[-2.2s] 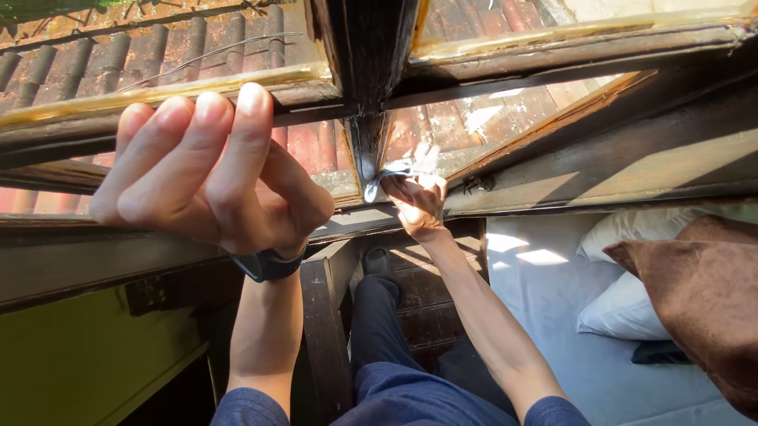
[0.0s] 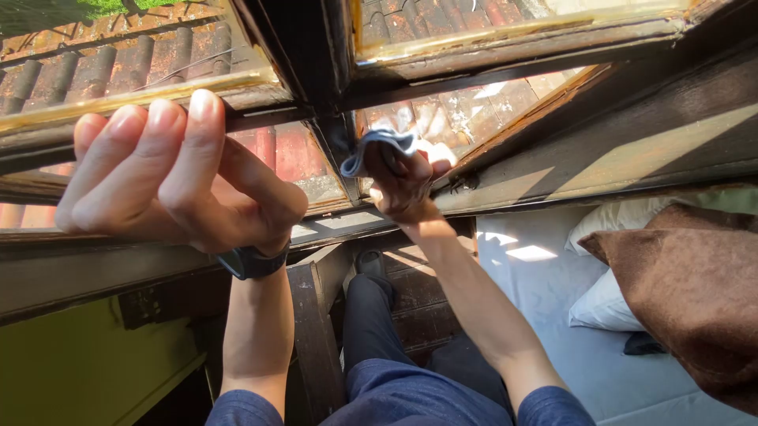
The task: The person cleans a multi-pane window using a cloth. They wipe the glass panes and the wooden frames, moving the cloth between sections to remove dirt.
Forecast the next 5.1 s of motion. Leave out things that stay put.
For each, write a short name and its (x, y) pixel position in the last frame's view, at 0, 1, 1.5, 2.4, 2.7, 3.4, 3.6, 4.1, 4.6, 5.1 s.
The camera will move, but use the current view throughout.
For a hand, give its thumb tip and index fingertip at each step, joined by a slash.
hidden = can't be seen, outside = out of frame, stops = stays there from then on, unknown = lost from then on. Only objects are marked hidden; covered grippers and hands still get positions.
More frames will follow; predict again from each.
light blue cleaning cloth: (379, 149) (445, 270) (514, 339) outside outside outside outside outside outside outside
left hand: (205, 146)/(207, 106) (372, 253)/(381, 235) (508, 344)/(505, 319) outside outside outside outside outside outside outside
right hand: (386, 172)/(377, 145) (467, 274)/(460, 258) (514, 360)/(559, 340) outside outside outside outside outside outside outside

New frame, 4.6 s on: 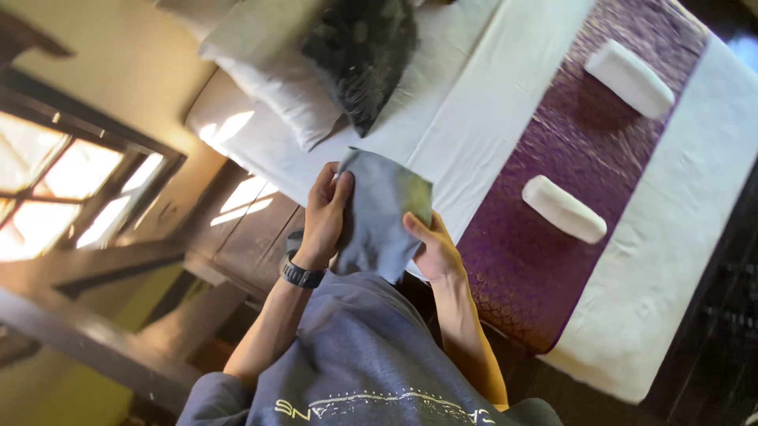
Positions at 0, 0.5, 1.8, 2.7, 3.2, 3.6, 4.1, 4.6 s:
light blue cleaning cloth: (381, 215) (322, 261) (57, 248) (140, 206) (140, 171) (130, 193) (113, 199) outside
left hand: (344, 176)/(353, 174) (271, 248)/(263, 238) outside (49, 249)/(36, 252) (57, 201)/(58, 186) (107, 199)/(126, 187) (115, 209)/(96, 203) (64, 250)/(35, 258)
right hand: (405, 214)/(404, 209) (338, 247)/(336, 233) (38, 240)/(47, 244) (147, 189)/(128, 193) (119, 171)/(122, 176) (122, 196)/(128, 194) (101, 211)/(94, 207) outside

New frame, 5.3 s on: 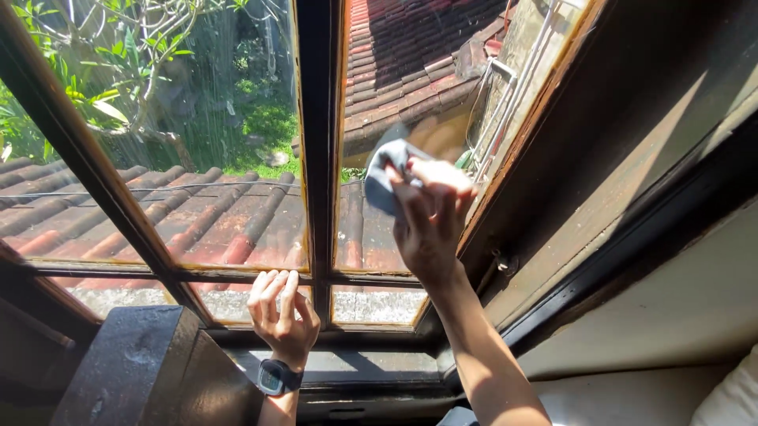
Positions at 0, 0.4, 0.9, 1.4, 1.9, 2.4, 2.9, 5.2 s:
light blue cleaning cloth: (393, 173) (463, 53) (503, 29) (469, 36) (430, 43) hidden hidden (361, 70)
right hand: (399, 190)/(401, 181) (473, 106)/(468, 84) (513, 59)/(524, 27) (454, 28)/outside (441, 76)/(436, 53) outside (446, 51)/(441, 28) (377, 94)/(382, 54)

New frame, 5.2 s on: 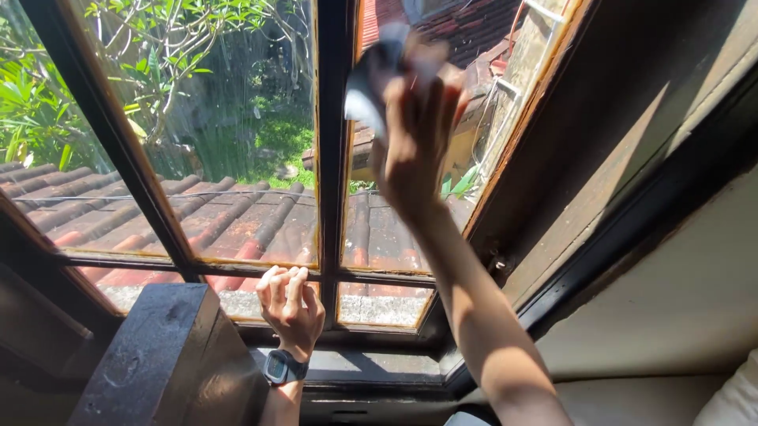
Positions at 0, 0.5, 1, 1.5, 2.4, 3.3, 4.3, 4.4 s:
light blue cleaning cloth: (379, 85) (430, 37) (488, 65) (522, 103) (430, 196) (399, 204) (445, 194) (420, 228)
right hand: (392, 107)/(398, 72) (444, 82)/(459, 55) (505, 115)/(506, 55) (544, 144)/(525, 95) (437, 217)/(430, 184) (418, 227)/(405, 207) (437, 213)/(426, 191) (423, 237)/(413, 220)

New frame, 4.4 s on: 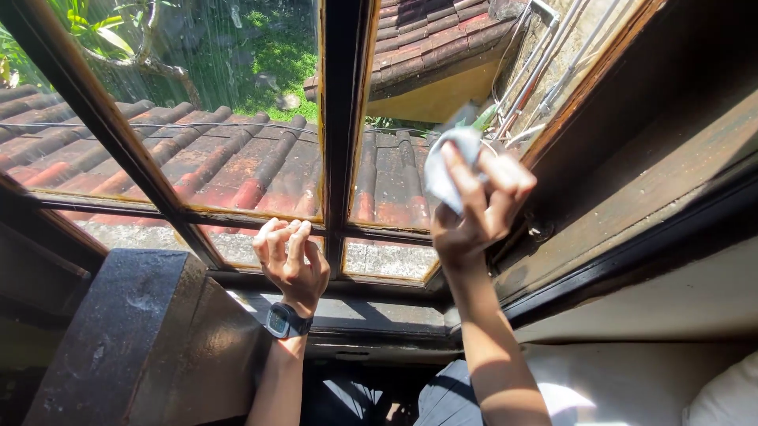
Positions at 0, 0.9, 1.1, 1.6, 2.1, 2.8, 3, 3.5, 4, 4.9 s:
light blue cleaning cloth: (451, 166) (459, 155) (443, 213) (423, 205) (404, 185) (409, 223) (383, 139) (357, 209) (362, 218) (466, 101)
right hand: (454, 177)/(442, 155) (453, 168)/(439, 145) (446, 208)/(432, 193) (425, 208)/(414, 191) (407, 191)/(397, 175) (405, 217)/(394, 211) (384, 144)/(375, 131) (361, 208)/(348, 199) (371, 224)/(355, 211) (449, 142)/(440, 93)

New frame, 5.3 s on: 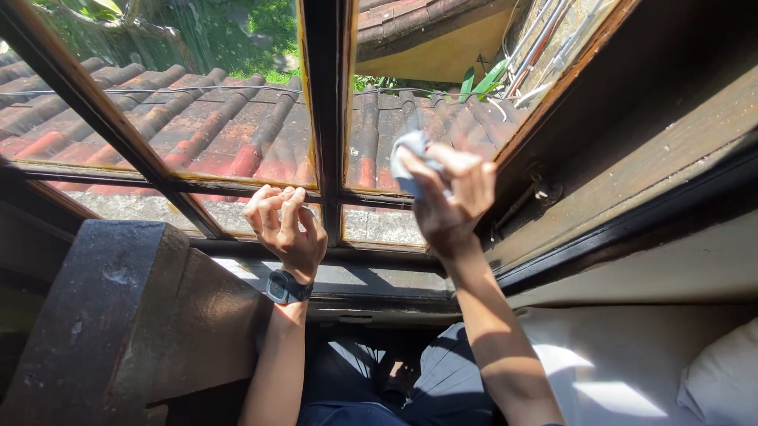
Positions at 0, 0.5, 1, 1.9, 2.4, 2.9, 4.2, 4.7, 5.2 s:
light blue cleaning cloth: (413, 162) (445, 198) (448, 207) (546, 89) (492, 163) (457, 215) (375, 198) (368, 267) (432, 146)
left hand: (292, 205)/(303, 193) (292, 208)/(304, 195) (292, 207)/(305, 194) (292, 210)/(303, 196) (290, 210)/(304, 196) (294, 211)/(307, 197) (298, 217)/(309, 193) (361, 259)/(367, 240) (425, 138)/(430, 147)
right hand: (424, 164)/(409, 149) (447, 196)/(438, 183) (450, 199)/(452, 189) (536, 111)/(547, 66) (489, 166)/(496, 149) (458, 209)/(462, 202) (372, 202)/(370, 189) (420, 323)/(407, 291) (664, 319)/(652, 299)

